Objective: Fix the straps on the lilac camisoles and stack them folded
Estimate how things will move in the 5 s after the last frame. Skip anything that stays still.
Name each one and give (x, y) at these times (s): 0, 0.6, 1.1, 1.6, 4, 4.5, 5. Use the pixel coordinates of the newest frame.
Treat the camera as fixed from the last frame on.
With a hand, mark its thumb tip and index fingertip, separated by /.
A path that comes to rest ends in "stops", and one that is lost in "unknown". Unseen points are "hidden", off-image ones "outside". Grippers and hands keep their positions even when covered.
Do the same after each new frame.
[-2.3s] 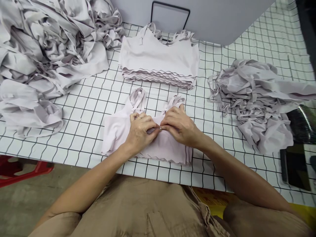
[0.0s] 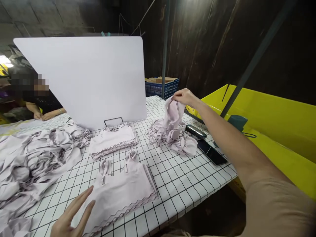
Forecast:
lilac camisole: (173, 117) (152, 146) (138, 134) (170, 165) (167, 172) (161, 155) (123, 137)
left hand: (95, 199)/(96, 185) (145, 139)/(143, 140) (117, 131)/(117, 132) (163, 156)/(168, 159) (156, 154)/(156, 165) (161, 138)/(161, 144) (100, 126)/(104, 127)
right hand: (173, 98)/(173, 101) (131, 119)/(141, 122) (159, 131)/(155, 132) (175, 164)/(172, 162) (161, 162)/(161, 166) (167, 148)/(156, 133) (144, 121)/(144, 122)

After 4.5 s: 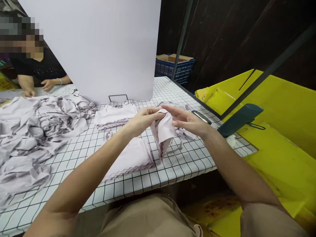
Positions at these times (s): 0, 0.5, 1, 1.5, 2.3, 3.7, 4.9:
lilac camisole: (164, 130) (129, 108) (123, 100) (113, 97) (117, 106) (97, 90) (116, 152)
left hand: (167, 114)/(166, 120) (106, 94)/(110, 95) (83, 96)/(86, 97) (69, 90)/(68, 84) (85, 95)/(88, 97) (48, 84)/(47, 91) (83, 172)/(92, 168)
right hand: (172, 124)/(162, 110) (153, 94)/(151, 97) (146, 66)/(143, 69) (129, 67)/(134, 78) (137, 95)/(135, 88) (126, 64)/(134, 71) (142, 145)/(141, 149)

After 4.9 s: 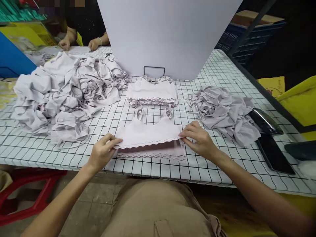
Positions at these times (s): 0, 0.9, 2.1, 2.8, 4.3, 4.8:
lilac camisole: (149, 134) (151, 140) (148, 138) (149, 139) (148, 140) (150, 138)
left hand: (116, 143)/(123, 142) (139, 115)/(135, 117) (134, 122)/(133, 121) (136, 133)/(134, 135) (135, 133)/(134, 135) (132, 132)/(129, 128)
right hand: (180, 135)/(177, 139) (138, 102)/(140, 105) (133, 117)/(133, 119) (132, 128)/(133, 131) (133, 126)/(138, 128) (130, 107)/(129, 109)

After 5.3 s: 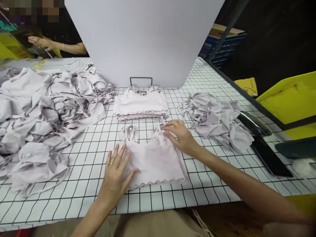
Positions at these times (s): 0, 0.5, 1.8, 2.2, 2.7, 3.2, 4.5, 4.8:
lilac camisole: (153, 160) (152, 162) (156, 167) (157, 168) (153, 166) (151, 167) (146, 165) (147, 165)
left hand: (134, 166)/(133, 149) (166, 126)/(160, 136) (160, 127)/(169, 125) (161, 131)/(169, 127) (164, 132)/(162, 138) (159, 136)/(157, 140) (153, 154)/(151, 155) (153, 152)/(152, 155)
right hand: (164, 134)/(160, 130) (161, 129)/(162, 133) (162, 133)/(160, 125) (161, 130)/(160, 127) (163, 134)/(155, 134) (161, 137)/(153, 137) (153, 147)/(154, 150) (152, 150)/(152, 153)

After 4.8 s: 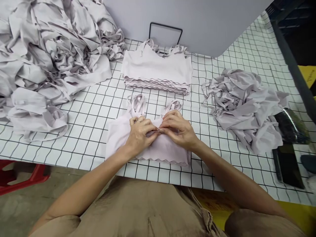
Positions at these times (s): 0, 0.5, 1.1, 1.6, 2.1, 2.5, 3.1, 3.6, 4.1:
left hand: (159, 130)/(157, 133) (158, 131)/(157, 135) (159, 134)/(156, 132) (153, 141)/(157, 120) (127, 144)/(128, 126) (123, 145)/(131, 132) unknown
right hand: (160, 128)/(159, 131) (161, 128)/(160, 133) (170, 107)/(174, 111) (174, 108)/(166, 99) (194, 149)/(199, 127) (285, 99)/(275, 106) unknown

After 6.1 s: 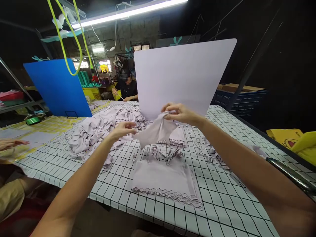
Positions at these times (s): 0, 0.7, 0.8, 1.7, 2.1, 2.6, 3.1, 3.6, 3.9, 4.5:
lilac camisole: (157, 130) (171, 136) (172, 136) (173, 129) (169, 121) (173, 121) (153, 135) (164, 122) (166, 120) (164, 157)
left hand: (139, 130)/(138, 125) (170, 126)/(169, 126) (169, 122)/(167, 126) (151, 121)/(145, 128) (146, 111)/(142, 116) (145, 98)/(138, 104) (163, 121)/(157, 123) (140, 108)/(134, 116) (144, 108)/(140, 110) (141, 149)/(141, 150)
right hand: (162, 118)/(162, 119) (173, 116)/(174, 118) (176, 115)/(176, 117) (197, 100)/(199, 104) (204, 94)/(206, 99) (198, 115)/(195, 116) (166, 125)/(160, 120) (189, 107)/(190, 110) (189, 109)/(192, 110) (187, 155)/(187, 156)

